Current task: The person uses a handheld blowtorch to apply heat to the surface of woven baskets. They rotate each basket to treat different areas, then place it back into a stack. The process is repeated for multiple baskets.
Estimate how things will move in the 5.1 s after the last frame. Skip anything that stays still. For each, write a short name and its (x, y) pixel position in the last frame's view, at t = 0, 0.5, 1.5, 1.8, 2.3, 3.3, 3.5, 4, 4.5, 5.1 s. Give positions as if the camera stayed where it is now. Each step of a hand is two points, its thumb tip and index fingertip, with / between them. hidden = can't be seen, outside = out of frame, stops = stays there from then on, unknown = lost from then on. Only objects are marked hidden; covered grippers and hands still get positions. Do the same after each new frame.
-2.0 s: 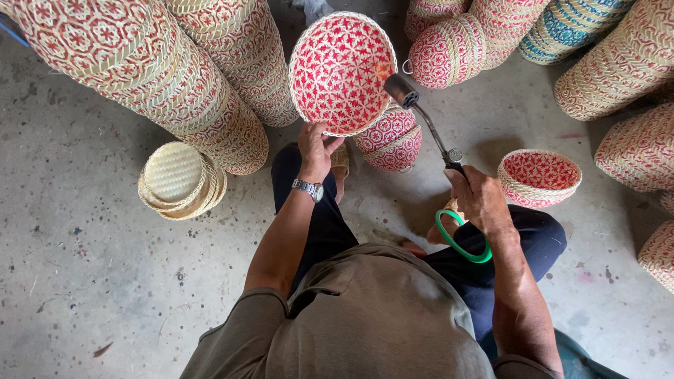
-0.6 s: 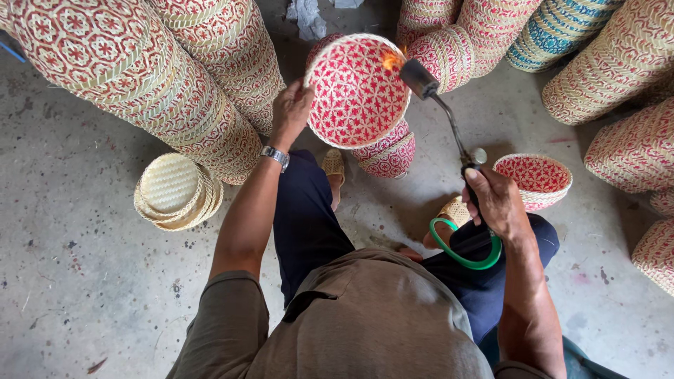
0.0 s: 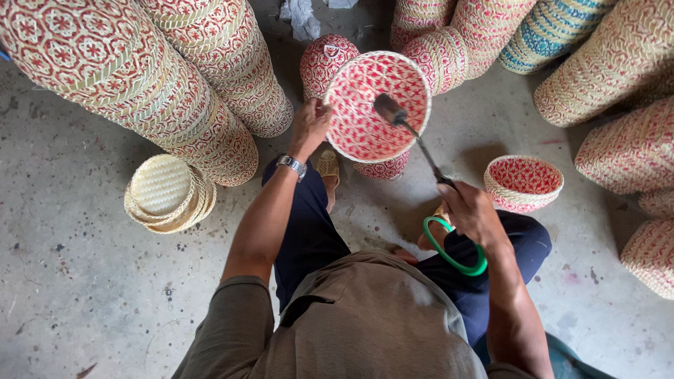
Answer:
gas blowtorch with green hose: (427, 154) (432, 137) (474, 129) (464, 130) (491, 87) (489, 78) (484, 79) (483, 80) (489, 79) (489, 84)
red-patterned woven dome basket: (377, 107) (338, 105) (196, 117) (222, 113) (305, 4) (328, 43) (330, 41) (333, 38) (326, 49) (326, 49)
red-patterned woven dome basket: (363, 113) (363, 113) (363, 113) (363, 113) (363, 113) (363, 113) (363, 113) (363, 113) (363, 113) (364, 146)
red-patterned woven dome basket: (375, 137) (375, 137) (375, 137) (375, 137) (375, 137) (375, 137) (375, 137) (375, 137) (375, 137) (383, 152)
nested red-patterned woven baskets: (383, 168) (383, 168) (383, 168) (383, 168) (383, 168) (383, 168) (383, 168) (383, 168) (383, 168) (398, 153)
left hand: (331, 108)/(327, 109) (308, 77)/(303, 60) (228, 160)/(219, 144) (239, 160)/(210, 155) (294, 51)/(265, 23) (316, 43)/(304, 22) (318, 34)/(319, 22) (323, 19)/(326, 2) (326, 67)/(342, 38) (380, 155)/(372, 158)
right hand: (443, 190)/(447, 206) (467, 182)/(464, 200) (485, 163)/(476, 175) (473, 161)/(465, 175) (499, 123)/(487, 135) (493, 110)/(480, 122) (490, 110)/(478, 122) (489, 108)/(478, 121) (493, 106)/(483, 119) (482, 116)/(480, 123)

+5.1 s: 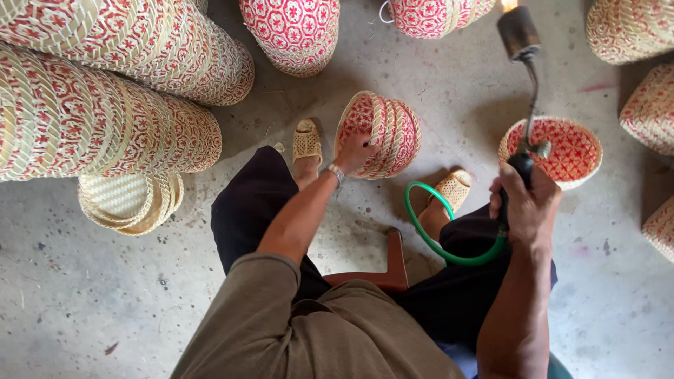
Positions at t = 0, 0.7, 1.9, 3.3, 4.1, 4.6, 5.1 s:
gas blowtorch with green hose: (530, 116) (501, 164) (479, 247) (419, 276) (414, 276) (423, 277) (436, 280)
red-patterned woven dome basket: (361, 133) (380, 204) (281, 164) (220, 118) (219, 100) (219, 104) (224, 151)
red-patterned woven dome basket: (386, 136) (416, 211) (316, 315) stops
nested red-patterned woven baskets: (405, 138) (440, 218) outside stops
left hand: (379, 149)/(370, 149) (416, 223)/(405, 229) (207, 170)/(230, 169) (100, 136)/(132, 109) (101, 135)/(138, 101) (89, 132)/(123, 98) (63, 147)/(114, 127)
right hand: (506, 167)/(502, 174) (435, 205)/(480, 212) (471, 300)/(473, 305) (439, 343)/(449, 346) (440, 340)/(447, 347) (450, 337)/(457, 347) (466, 340)/(469, 347)

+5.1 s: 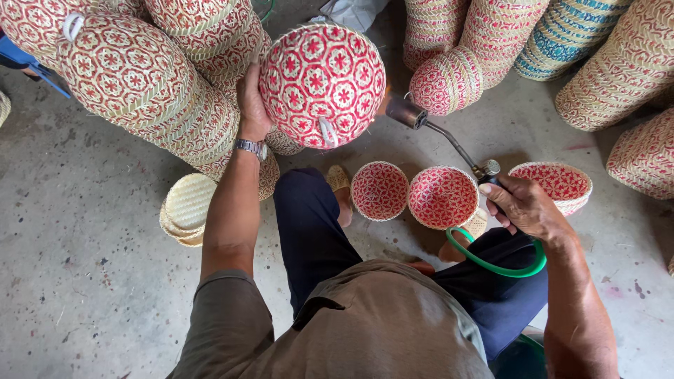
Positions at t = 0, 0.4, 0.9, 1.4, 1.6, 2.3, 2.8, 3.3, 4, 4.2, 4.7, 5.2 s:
gas blowtorch with green hose: (458, 148) (468, 136) (440, 135) (442, 164) (456, 141) (458, 139) (473, 127) (475, 125) (450, 138) (453, 134) (466, 128) (448, 106)
red-patterned woven dome basket: (322, 86) (333, 105) (355, 91) (342, 88) (343, 88) (340, 74) (349, 94) (350, 101) (338, 78) (316, 67) (341, 76) (374, 95)
left hand: (252, 60)/(272, 61) (290, 65)/(285, 93) (325, 98)/(334, 95) (304, 96)/(313, 90) (299, 99)/(309, 92) (290, 85)/(294, 79) (306, 92)/(315, 90) (299, 93)/(304, 89) (340, 112)/(342, 99) (339, 124)/(344, 112) (343, 144)/(349, 134) (375, 159)/(382, 147)
right hand: (487, 187)/(491, 207) (492, 175)/(499, 197) (466, 171)/(475, 180) (466, 195)/(475, 209) (474, 181)/(480, 198) (484, 177)/(492, 199) (490, 167)/(497, 187) (502, 162)/(508, 183) (470, 179)/(476, 197) (472, 180)/(482, 191) (478, 164)/(488, 183) (449, 144)/(461, 152)

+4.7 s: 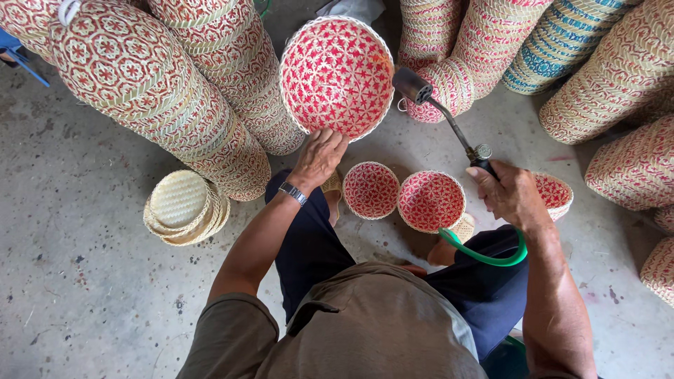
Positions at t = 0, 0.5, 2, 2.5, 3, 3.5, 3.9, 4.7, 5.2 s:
gas blowtorch with green hose: (460, 135) (444, 112) (425, 161) (405, 168) (420, 166) (431, 149) (399, 160) (448, 160) (460, 152)
red-patterned woven dome basket: (337, 79) (370, 98) (397, 137) (370, 106) (342, 93) (339, 97) (370, 106) (340, 81) (344, 87)
left hand: (338, 147)/(344, 137) (369, 163)/(376, 151) (355, 148)/(355, 142) (338, 144)/(329, 133) (324, 138)/(312, 126) (326, 143)/(316, 135) (347, 152)/(340, 143) (314, 123)/(313, 115) (304, 115)/(308, 109)
right hand: (471, 170)/(481, 188) (444, 149)/(455, 158) (447, 190)/(453, 191) (426, 199)/(433, 195) (436, 208)/(443, 205) (444, 191)/(452, 193) (416, 189)/(423, 185) (458, 201)/(463, 223) (473, 192)/(473, 212)

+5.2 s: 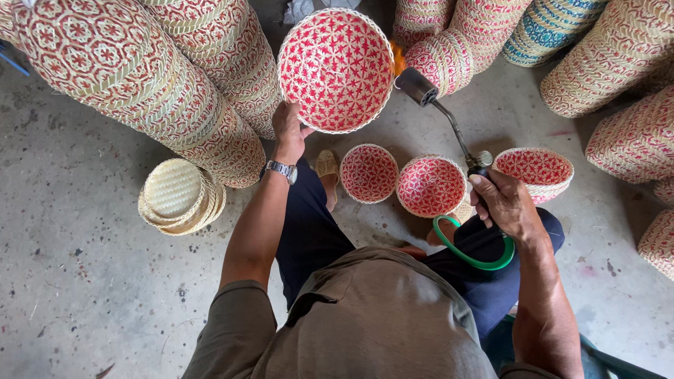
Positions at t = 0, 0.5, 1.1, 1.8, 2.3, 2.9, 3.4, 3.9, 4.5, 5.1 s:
gas blowtorch with green hose: (459, 137) (461, 127) (461, 148) (435, 144) (493, 133) (477, 127) (418, 150) (488, 113) (489, 125) (445, 170)
red-patterned woven dome basket: (336, 71) (351, 96) (341, 118) (388, 109) (336, 91) (370, 108) (377, 110) (417, 132) (382, 122) (329, 88)
left hand: (296, 102)/(299, 95) (307, 105)/(310, 101) (302, 101)/(302, 89) (348, 118)/(350, 116) (323, 127)/(319, 119) (344, 135)/(334, 123) (345, 135)/(336, 122) (370, 161)/(365, 146) (357, 143)/(359, 143) (281, 112)/(295, 100)
right hand: (473, 177)/(473, 198) (474, 162)/(474, 185) (481, 178)/(485, 201) (445, 176)/(455, 183) (495, 176)/(490, 193) (473, 175)/(474, 190) (433, 186)/(438, 191) (457, 151)/(469, 161) (480, 160)/(476, 175) (467, 204)/(471, 222)

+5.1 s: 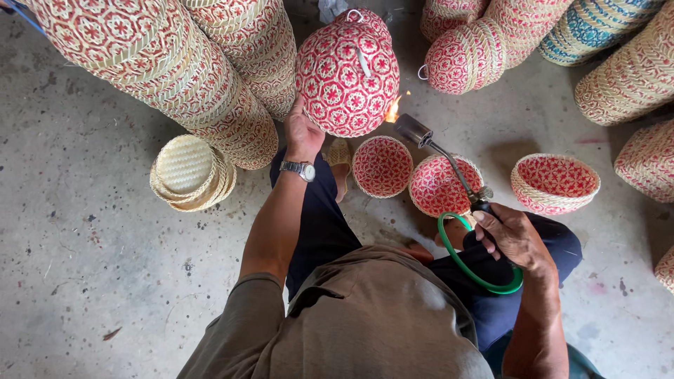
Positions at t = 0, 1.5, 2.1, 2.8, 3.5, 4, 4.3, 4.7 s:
gas blowtorch with green hose: (459, 174) (544, 58) (539, 51) (528, 52) (467, 121) (487, 120) stops
red-patterned woven dome basket: (347, 80) (374, 5) (369, 16) stops
red-patterned woven dome basket: (382, 166) (382, 166) (382, 166) (374, 163) (368, 79) (377, 73) (389, 84) (398, 88)
left hand: (296, 97)/(311, 86) (374, 35)/(368, 16) unknown
right hand: (479, 211)/(481, 229) (536, 90)/(528, 103) (533, 84)/(526, 98) (521, 85)/(516, 94) (481, 150)/(482, 170) (495, 158)/(494, 182) (497, 155)/(495, 178) (490, 155)/(487, 174)

